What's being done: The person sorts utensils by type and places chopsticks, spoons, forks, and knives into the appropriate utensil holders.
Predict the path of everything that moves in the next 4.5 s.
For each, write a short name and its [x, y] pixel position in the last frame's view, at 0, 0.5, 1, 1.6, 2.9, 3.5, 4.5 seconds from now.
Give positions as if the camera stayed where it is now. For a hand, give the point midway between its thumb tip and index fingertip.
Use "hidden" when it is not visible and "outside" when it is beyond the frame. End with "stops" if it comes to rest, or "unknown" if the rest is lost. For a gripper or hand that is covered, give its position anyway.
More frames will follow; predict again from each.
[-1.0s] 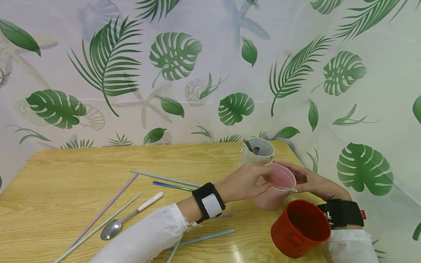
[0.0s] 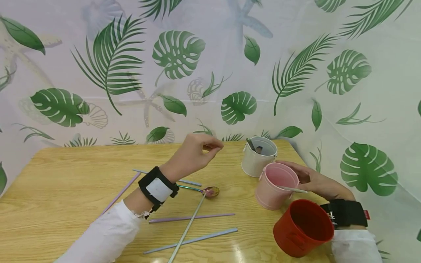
light blue chopstick: [168, 178] [168, 178] [168, 178] [168, 178] [175, 180] [187, 172] [225, 169]
left hand: [227, 148] [204, 148] [191, 161] [186, 171] [186, 174] [195, 167] [225, 161]

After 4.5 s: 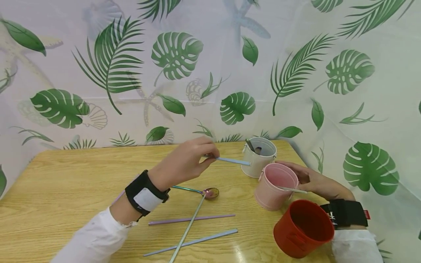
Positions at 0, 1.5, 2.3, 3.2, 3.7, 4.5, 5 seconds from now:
light blue chopstick: [220, 159] [267, 158] [277, 156] [279, 177] [285, 182] [288, 187] [288, 187]
left hand: [222, 158] [264, 159] [276, 158] [277, 176] [280, 179] [284, 183] [283, 184]

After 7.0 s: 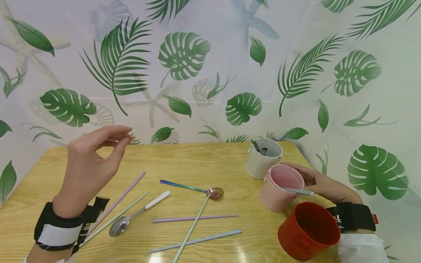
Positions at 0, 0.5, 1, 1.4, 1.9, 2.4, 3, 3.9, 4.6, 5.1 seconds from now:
purple chopstick: [114, 206] [114, 206] [114, 206] [114, 206] [114, 206] [117, 202] [118, 201] [122, 190] [128, 177] [156, 160]
left hand: [144, 136] [123, 142] [134, 160] [143, 174] [144, 181] [145, 183] [145, 183] [142, 180] [149, 169] [172, 156]

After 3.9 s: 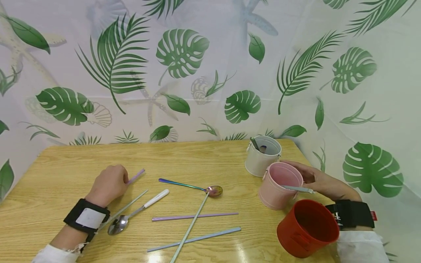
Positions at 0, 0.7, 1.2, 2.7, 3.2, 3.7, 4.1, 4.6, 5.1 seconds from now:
purple chopstick: [120, 189] [126, 177] [154, 159] [289, 159] [289, 173] [288, 183] [291, 189] [292, 181] [294, 182]
left hand: [141, 179] [147, 168] [171, 155] [291, 155] [292, 171] [289, 182] [293, 186] [295, 177] [298, 178]

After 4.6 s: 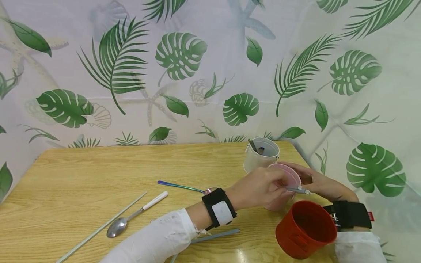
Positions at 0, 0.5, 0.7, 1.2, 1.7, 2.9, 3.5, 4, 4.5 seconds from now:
left hand: [289, 184] [292, 185] [291, 184] [285, 180] [271, 170] [194, 156] [147, 153] [139, 170] [129, 196]

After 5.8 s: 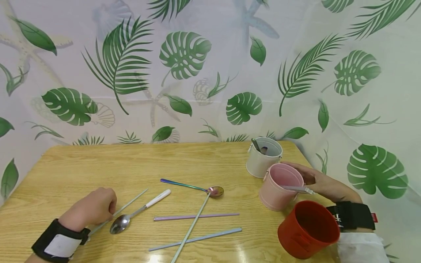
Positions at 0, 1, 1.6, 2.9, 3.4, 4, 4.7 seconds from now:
pale green chopstick: [109, 220] [114, 203] [117, 186] [188, 156] [245, 144] [278, 154] [280, 178]
left hand: [126, 207] [126, 197] [130, 186] [195, 154] [246, 145] [278, 156] [280, 173]

